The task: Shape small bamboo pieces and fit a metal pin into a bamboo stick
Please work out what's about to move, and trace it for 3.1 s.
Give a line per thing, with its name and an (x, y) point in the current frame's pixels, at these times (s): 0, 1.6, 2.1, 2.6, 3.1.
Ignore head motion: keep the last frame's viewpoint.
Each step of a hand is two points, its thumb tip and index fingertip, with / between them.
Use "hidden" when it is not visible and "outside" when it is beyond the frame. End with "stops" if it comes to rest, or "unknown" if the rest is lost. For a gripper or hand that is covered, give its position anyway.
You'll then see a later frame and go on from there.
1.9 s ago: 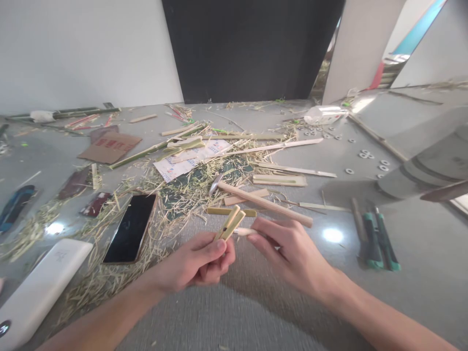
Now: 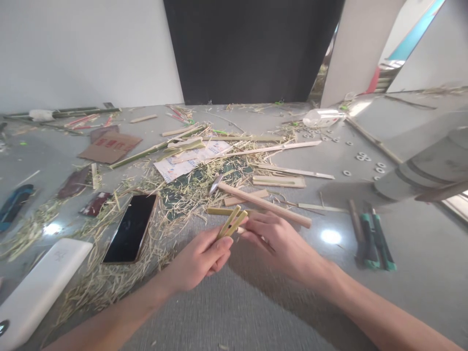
hammer with wooden handle: (259, 202) hidden (316, 234) (312, 251) (307, 270)
split yellow-green bamboo piece: (230, 225) (232, 228) (232, 228) (228, 228) (220, 224)
bamboo stick with metal pin: (242, 231) (248, 239) (248, 239) (247, 239) (255, 265)
left hand: (234, 236)/(243, 239) (232, 238)/(244, 232) (233, 240)/(244, 233) (232, 239)/(246, 230) (225, 227)/(229, 218)

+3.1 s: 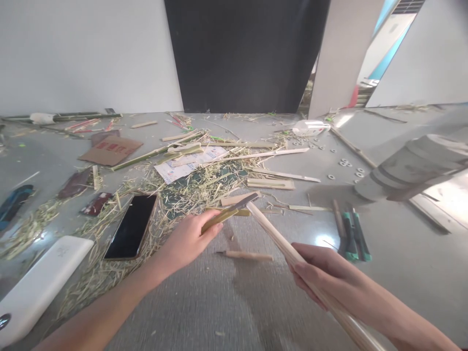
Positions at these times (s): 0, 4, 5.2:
hammer with wooden handle: (292, 256) (295, 259) (308, 243)
split yellow-green bamboo piece: (217, 220) (208, 244) (235, 207)
left hand: (222, 223)/(226, 215) (225, 226)/(230, 239) (183, 180)/(192, 186)
right hand: (290, 264)/(299, 284) (316, 304)/(323, 309) unknown

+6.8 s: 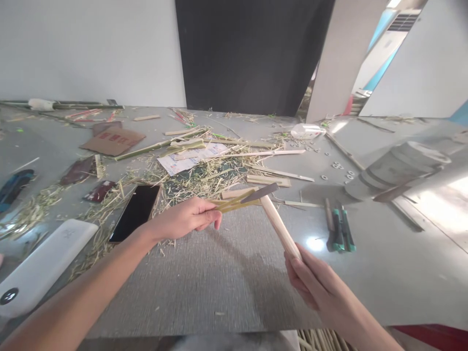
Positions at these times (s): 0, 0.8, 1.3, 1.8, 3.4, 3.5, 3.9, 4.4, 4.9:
hammer with wooden handle: (289, 244) (296, 243) (296, 244) (304, 245) hidden (265, 259) (263, 255) (285, 235) (280, 234)
split yellow-green bamboo piece: (230, 204) (231, 214) (231, 217) (236, 219) (201, 209) (199, 210) (194, 213) (222, 224) (215, 227)
left hand: (224, 213)/(216, 231) (227, 226)/(209, 239) (229, 229)/(211, 243) (234, 233)/(216, 245) (217, 204)/(220, 233) (214, 206)/(218, 230) (206, 209)/(214, 229) (196, 229)/(197, 222) (219, 237)/(212, 255)
right hand: (290, 256)/(295, 278) (303, 262)/(304, 276) (307, 264)/(305, 274) (315, 267)/(319, 280) unknown

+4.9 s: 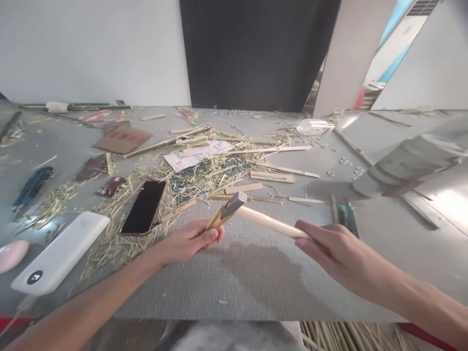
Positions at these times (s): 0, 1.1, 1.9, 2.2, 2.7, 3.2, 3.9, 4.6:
hammer with wooden handle: (282, 227) (281, 230) (281, 227) (285, 213) (271, 233) (270, 229) (270, 233) (279, 211)
split yellow-green bamboo piece: (218, 219) (227, 216) (228, 232) (229, 194) (220, 209) (220, 210) (218, 211) (226, 207)
left hand: (221, 229)/(215, 246) (229, 225)/(226, 246) (176, 180)/(185, 193) (204, 204)/(207, 200) (219, 216)/(221, 224) (219, 220)/(221, 228) (217, 221)/(218, 232) (204, 199)/(207, 192)
right hand: (294, 239)/(305, 248) (288, 245)/(302, 257) (304, 239)/(325, 244) (305, 230)/(325, 239) (293, 247)/(310, 253) (286, 246)/(305, 250) (282, 247)/(305, 253) (297, 225)/(319, 231)

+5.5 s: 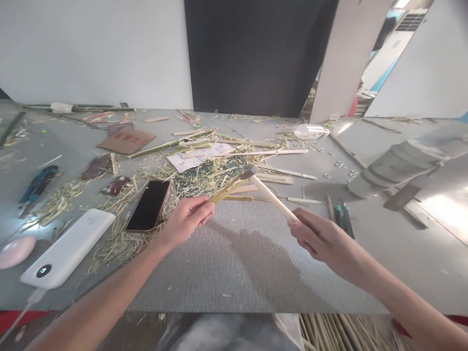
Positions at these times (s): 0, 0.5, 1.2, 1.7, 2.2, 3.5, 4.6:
hammer with wooden handle: (283, 210) (287, 221) (285, 224) (281, 229) (280, 230) (285, 223) (284, 215)
split yellow-green bamboo piece: (224, 191) (229, 195) (231, 203) (232, 206) (231, 207) (233, 203) (215, 211)
left hand: (213, 204)/(207, 219) (214, 208)/(205, 222) (220, 213)/(213, 226) (223, 216)/(215, 230) (223, 218)/(215, 231) (222, 210)/(220, 220) (207, 208)/(207, 215)
right hand: (291, 222)/(299, 237) (289, 226)/(288, 245) (290, 235)/(300, 251) (285, 242)/(296, 258) (283, 241)/(293, 256) (294, 235)/(302, 248) (293, 224)/(301, 230)

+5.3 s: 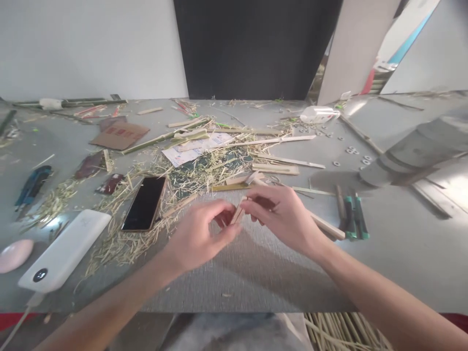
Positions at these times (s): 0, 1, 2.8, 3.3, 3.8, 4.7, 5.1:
split yellow-green bamboo piece: (237, 214) (244, 283) hidden (239, 233) (239, 237) (233, 234) (234, 238)
left hand: (239, 224)/(238, 226) (250, 252)/(234, 258) unknown
right hand: (241, 201)/(248, 214) (238, 249)/(255, 260) unknown

